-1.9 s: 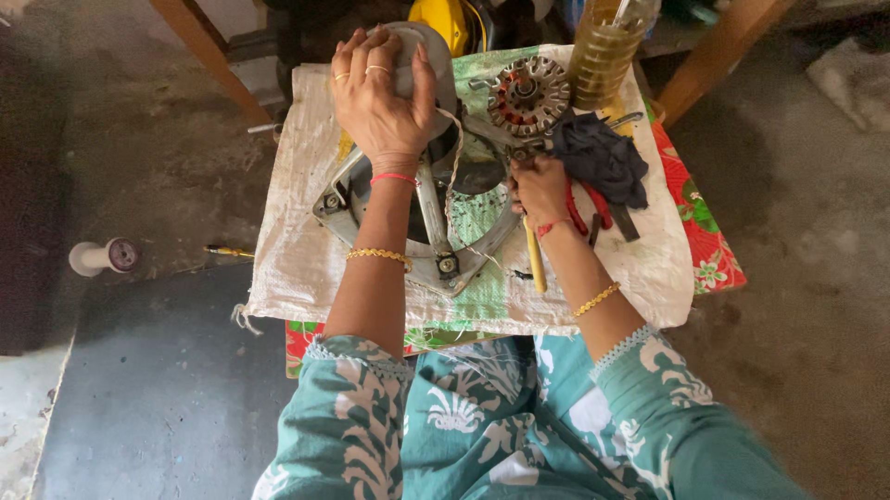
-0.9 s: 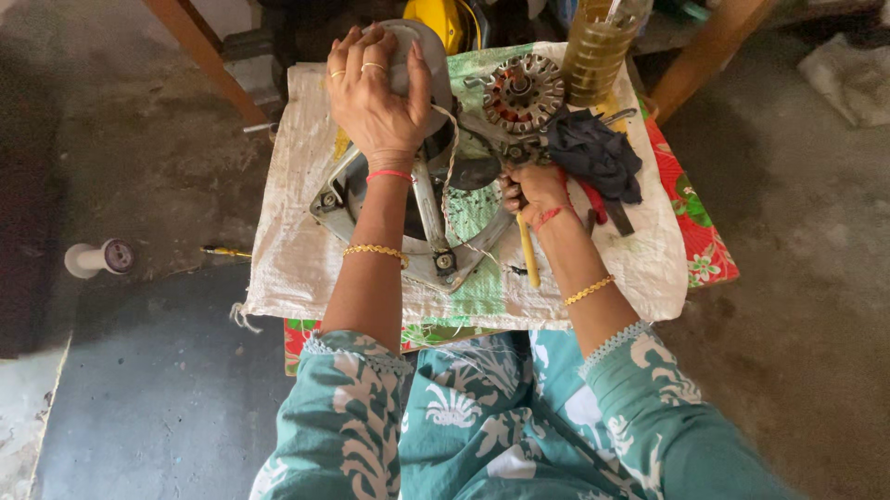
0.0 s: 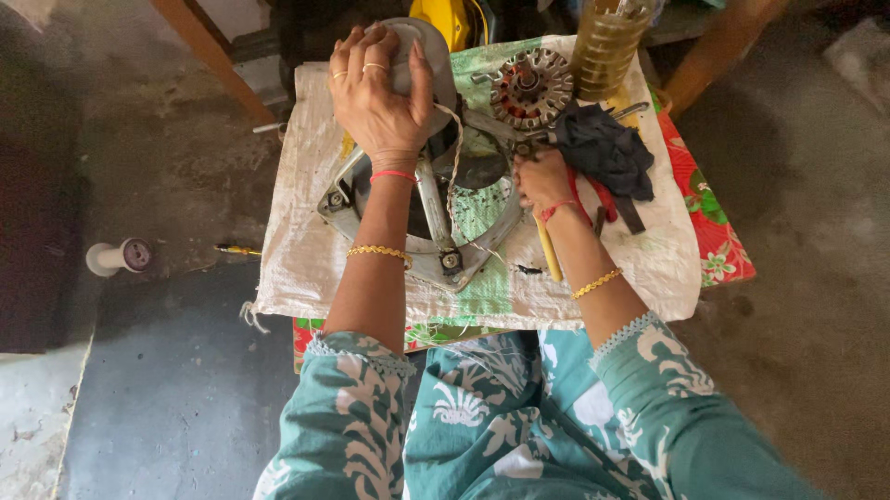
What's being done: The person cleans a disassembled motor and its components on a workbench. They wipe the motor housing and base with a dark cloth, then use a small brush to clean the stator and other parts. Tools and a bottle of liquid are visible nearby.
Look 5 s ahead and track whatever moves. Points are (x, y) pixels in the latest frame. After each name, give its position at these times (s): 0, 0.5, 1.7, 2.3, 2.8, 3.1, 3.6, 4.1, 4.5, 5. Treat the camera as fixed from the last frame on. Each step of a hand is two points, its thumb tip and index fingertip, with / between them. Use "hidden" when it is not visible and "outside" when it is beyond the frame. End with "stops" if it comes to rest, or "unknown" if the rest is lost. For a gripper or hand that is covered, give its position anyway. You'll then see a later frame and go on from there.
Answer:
grey exhaust fan with motor and frame: (424, 169) hidden (428, 169) (426, 169) (424, 168) (424, 171) (423, 157) (418, 153) (417, 144) (417, 144)
dark cloth: (606, 150) (606, 150) (606, 150) (606, 150) (606, 150) (606, 150) (606, 150) (606, 150) (606, 150) (580, 80)
knife with yellow handle: (541, 225) (551, 224) (613, 205) (604, 204) (596, 204) (573, 189) stops
right hand: (534, 152)/(520, 164) (515, 166)/(521, 170) (546, 165)/(558, 161) (524, 167)/(533, 165) (530, 170)/(536, 167) (531, 149)/(539, 138) (438, 40)/outside (425, 43)/(396, 20) (516, 90)/(524, 46) (594, 87)/(598, 65)

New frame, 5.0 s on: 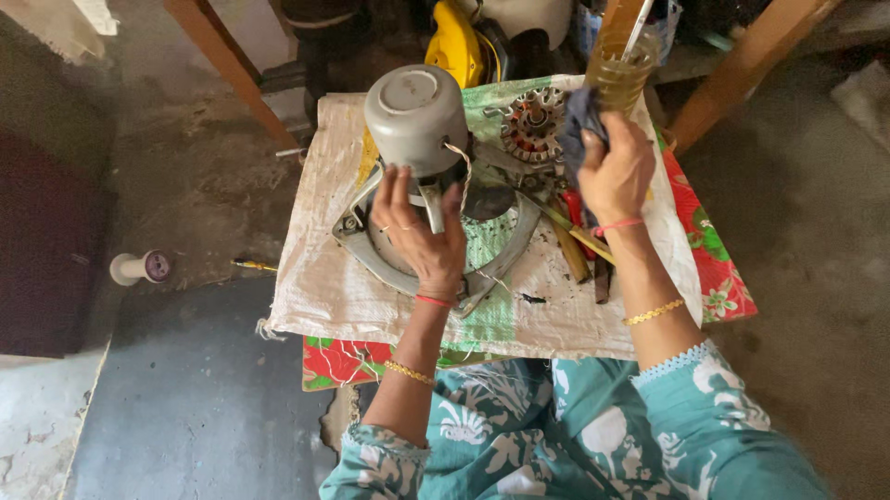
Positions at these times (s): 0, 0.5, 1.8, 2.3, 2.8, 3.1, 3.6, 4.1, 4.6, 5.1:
grey exhaust fan with motor and frame: (432, 187) (432, 187) (429, 198) (438, 199) (436, 189) (442, 185) (428, 154) (429, 143) (435, 137) (412, 126)
dark cloth: (580, 136) (479, 148) (491, 258) (590, 177) (613, 165) stops
knife with yellow handle: (572, 229) (572, 229) (572, 229) (572, 229) (599, 179) (605, 191) stops
left hand: (444, 190)/(398, 171) (418, 123)/(359, 85) (452, 116)/(409, 95) (454, 117)/(403, 89) (468, 230)/(421, 216) (463, 228)/(447, 228) (446, 175)/(432, 181) (428, 150)/(431, 176) (347, 151)/(319, 140) (347, 137)/(359, 153)
right hand: (595, 138)/(599, 119) (501, 135)/(496, 114) (485, 231)/(490, 229) (577, 189)/(591, 160) (598, 185)/(604, 184) (558, 192)/(555, 170) (534, 226)/(533, 176) (482, 223)/(494, 173) (490, 216)/(507, 152) (490, 186)/(493, 164)

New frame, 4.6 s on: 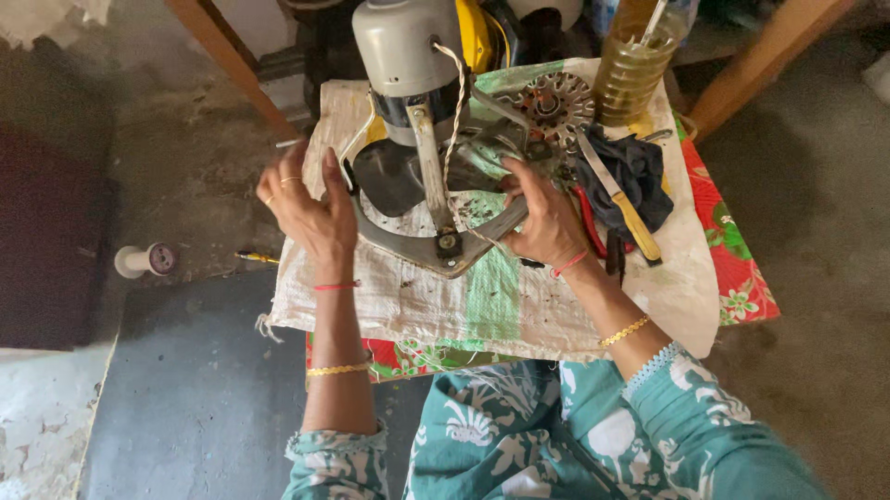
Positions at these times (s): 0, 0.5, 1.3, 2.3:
grey exhaust fan with motor and frame: (428, 142) (406, 127) (394, 117) (425, 147)
left hand: (333, 157)/(303, 146) (338, 139)/(352, 154) (359, 148)/(376, 180) (339, 123)/(295, 97)
right hand: (489, 225)/(507, 157) (489, 193)/(493, 168) unknown

